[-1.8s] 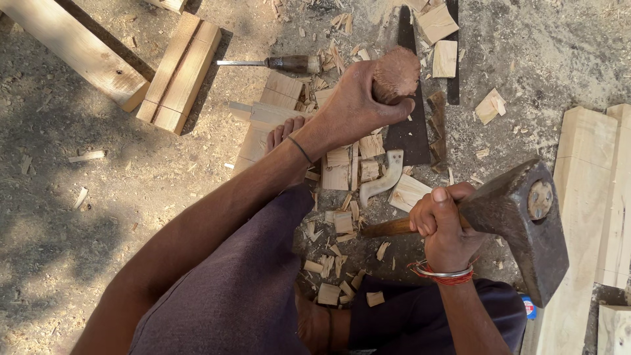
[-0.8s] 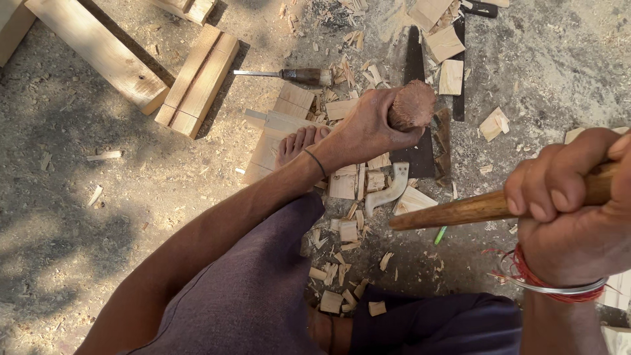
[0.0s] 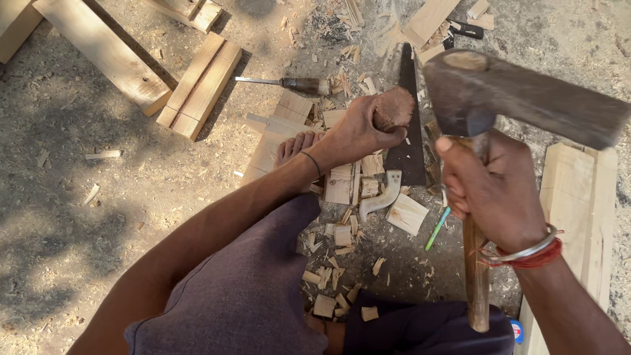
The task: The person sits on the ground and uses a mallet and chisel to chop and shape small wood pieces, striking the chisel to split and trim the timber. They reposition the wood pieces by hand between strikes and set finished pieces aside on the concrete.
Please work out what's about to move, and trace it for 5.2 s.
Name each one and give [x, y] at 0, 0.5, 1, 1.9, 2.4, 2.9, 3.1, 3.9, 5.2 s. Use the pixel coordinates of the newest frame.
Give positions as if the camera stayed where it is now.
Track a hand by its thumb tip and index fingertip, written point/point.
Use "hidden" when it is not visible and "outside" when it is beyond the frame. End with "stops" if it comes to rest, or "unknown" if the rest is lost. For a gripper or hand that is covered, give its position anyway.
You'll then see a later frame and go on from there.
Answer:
iron adze hammer with wooden handle: [478, 138] [496, 131] [463, 137] [528, 164] [548, 151] [519, 127] [458, 147] [511, 249] [513, 226]
wide chisel with thick mushroomed wooden handle: [389, 114] [406, 102] [397, 122] [400, 92] [410, 108] [406, 116] [401, 120] [301, 86] [270, 96]
short wood block with tenon ends: [291, 129] [291, 129] [291, 129] [291, 129] [291, 129] [291, 129] [291, 129] [291, 129] [327, 126]
left hand: [403, 135]/[397, 128] [425, 131]/[421, 117] [415, 140]/[415, 116] [425, 115]/[410, 109] [430, 128]/[425, 107] [418, 135]/[415, 111] [417, 142]/[416, 120] [336, 103]/[338, 97] [294, 130]/[307, 110]
right hand: [455, 155]/[466, 188] [452, 142]/[469, 163] [443, 143]/[458, 171] [498, 154]/[488, 197] [511, 143]/[494, 181] [461, 118]/[463, 169] [427, 153]/[440, 180] [471, 220]/[467, 231] [474, 197]/[470, 214]

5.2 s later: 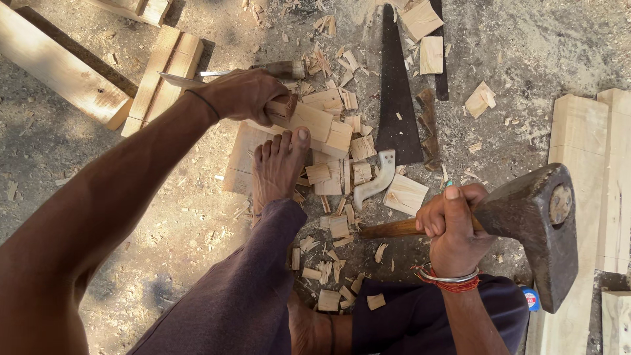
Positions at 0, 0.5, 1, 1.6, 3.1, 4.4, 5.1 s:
iron adze hammer with wooden handle: [498, 217] [507, 210] [496, 202] [490, 203] [486, 215] [547, 204] [529, 196]
wide chisel with thick mushroomed wooden handle: [237, 97] [259, 101] [257, 95] [231, 108] [373, 66] [399, 112] [382, 91]
short wood block with tenon ends: [301, 121] [288, 134] [291, 127] [290, 111] [266, 136] stops
left hand: [268, 129]/[279, 106] [263, 133]/[261, 116] [268, 123]/[286, 83] [250, 130]/[255, 98] [420, 72]/[403, 70] [409, 140]/[405, 123] [399, 124]/[393, 88]
right hand: [455, 189]/[453, 206] [461, 185]/[458, 201] [451, 178]/[449, 197] [447, 181]/[447, 202] [447, 190]/[448, 202] [535, 172]/[520, 179] [502, 178]/[484, 194]

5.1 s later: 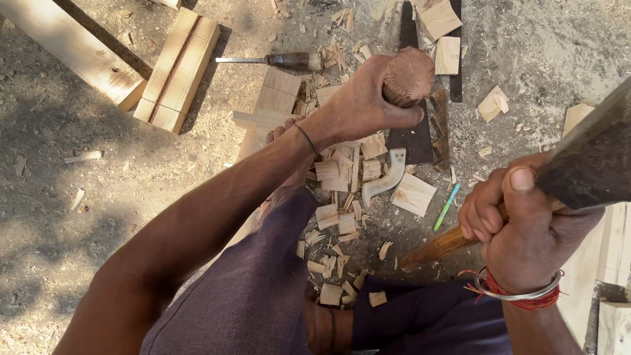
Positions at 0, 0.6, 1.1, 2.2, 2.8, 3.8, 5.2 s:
iron adze hammer with wooden handle: [552, 192] [541, 196] [453, 158] [563, 192] [458, 165] [468, 173] [431, 173]
wide chisel with thick mushroomed wooden handle: [402, 84] [410, 95] [387, 119] [403, 113] [398, 132] [406, 135] [375, 136]
left hand: [418, 118]/[413, 82] [421, 129]/[418, 105] [400, 148]/[401, 131] [418, 143]/[418, 115] [409, 158]/[420, 133] [425, 160]/[431, 138] [397, 153]/[410, 131]
right hand: [525, 173]/[505, 189] [516, 181]/[497, 190] [450, 159]/[460, 168] [518, 175]/[506, 193] [438, 165]/[447, 185] [435, 173]/[440, 191] [407, 169]/[413, 170]

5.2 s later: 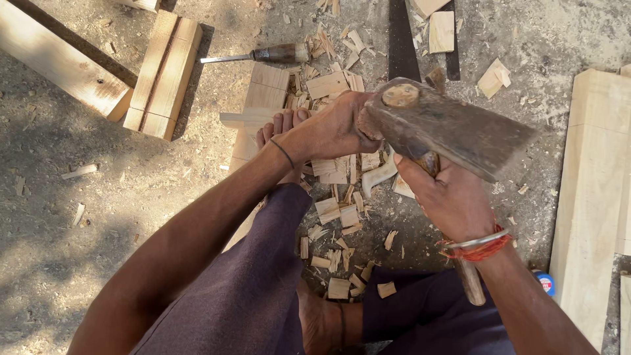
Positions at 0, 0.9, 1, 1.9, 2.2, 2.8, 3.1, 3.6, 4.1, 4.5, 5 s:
iron adze hammer with wooden handle: [426, 158] [439, 158] [458, 158] [485, 186] [487, 184] [490, 150] [596, 136] outside [508, 112] [516, 124] [589, 149]
wide chisel with thick mushroomed wooden handle: [367, 123] [383, 125] [388, 111] [388, 45] [392, 57] [404, 57] [398, 46] [404, 63] [384, 39] [383, 47] [388, 51]
left hand: [391, 140]/[403, 115] [394, 141]/[415, 114] [397, 136]/[406, 105] [428, 68]/[397, 9] [418, 76]/[412, 41] [428, 81]/[422, 23] [419, 73]/[413, 18] [417, 87]/[412, 59] [412, 59]/[399, 24] [410, 66]/[399, 44] [409, 74]/[401, 37]
right hand: [401, 155]/[408, 156] [410, 159]/[414, 178] [414, 153]/[419, 189] [441, 168]/[445, 176] [441, 165]/[443, 174] [443, 140]/[446, 162] outside/[623, 133] [555, 60]/[528, 101] [474, 107]/[476, 165] [481, 118]/[476, 175] outside/[628, 137]

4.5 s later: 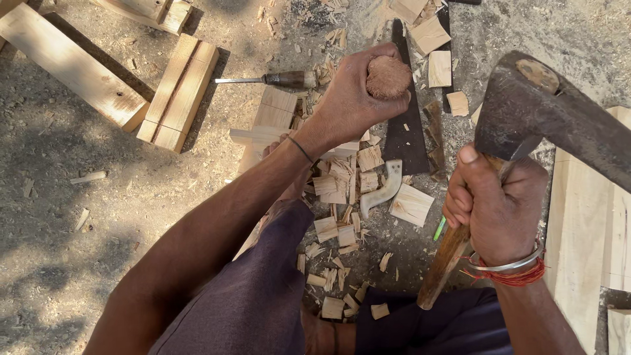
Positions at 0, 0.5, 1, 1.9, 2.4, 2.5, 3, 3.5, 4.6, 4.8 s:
iron adze hammer with wooden handle: [501, 158] [562, 183] [552, 171] [522, 134] [552, 131] [551, 163] [562, 207] [446, 143] [465, 227] [467, 232]
wide chisel with thick mushroomed wooden handle: [385, 83] [389, 85] [398, 94] [395, 97] [368, 81] [372, 78] [375, 83] [386, 91] [363, 126] [367, 112]
left hand: [408, 100]/[399, 81] [408, 107]/[401, 75] [418, 121]/[414, 69] [414, 123]/[411, 73] [392, 100]/[382, 74] [396, 96]/[384, 67] [401, 102]/[394, 71] [413, 130]/[408, 99] [388, 139]/[378, 125] [399, 130]/[384, 117]
right hand: [471, 150]/[466, 201] outside/[595, 175] [571, 124]/[541, 153] [479, 114]/[472, 168] [526, 119]/[510, 165] [515, 140]/[503, 165] [524, 170]/[520, 187] [414, 157]/[438, 170] [455, 205]/[456, 212] [459, 188]/[472, 182]

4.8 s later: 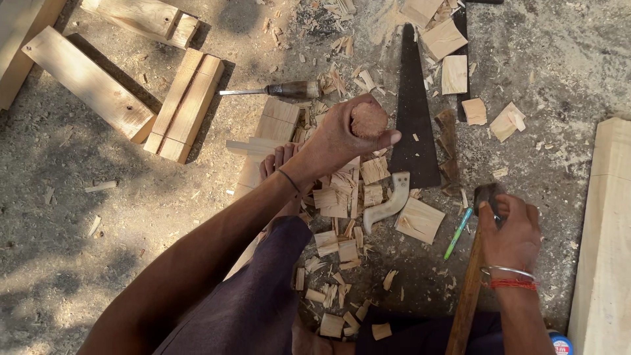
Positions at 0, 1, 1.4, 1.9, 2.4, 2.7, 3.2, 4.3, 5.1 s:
iron adze hammer with wooden handle: [480, 251] [426, 211] stops
wide chisel with thick mushroomed wooden handle: [366, 124] [478, 200] [472, 204] [427, 115] [417, 110] [385, 131] [398, 127] [394, 129] [391, 157]
short wood block with tenon ends: [273, 147] [291, 160] [287, 175] [287, 157] [286, 169] [287, 168] [284, 168] [285, 169] [282, 154]
left hand: [398, 143]/[385, 129] [328, 159]/[328, 157] [321, 190]/[333, 149] [321, 186]/[329, 139] [313, 188]/[316, 149] [315, 188]/[318, 141] [318, 185]/[320, 139] [321, 183]/[319, 139] [324, 186]/[322, 140]
right hand: [474, 203]/[489, 197] [446, 196]/[450, 186] [451, 203]/[454, 181] [425, 96]/[415, 89] [404, 98]/[410, 112] [380, 108]/[383, 117] [396, 101]/[392, 124] [380, 101]/[381, 126] [381, 136]/[385, 143]

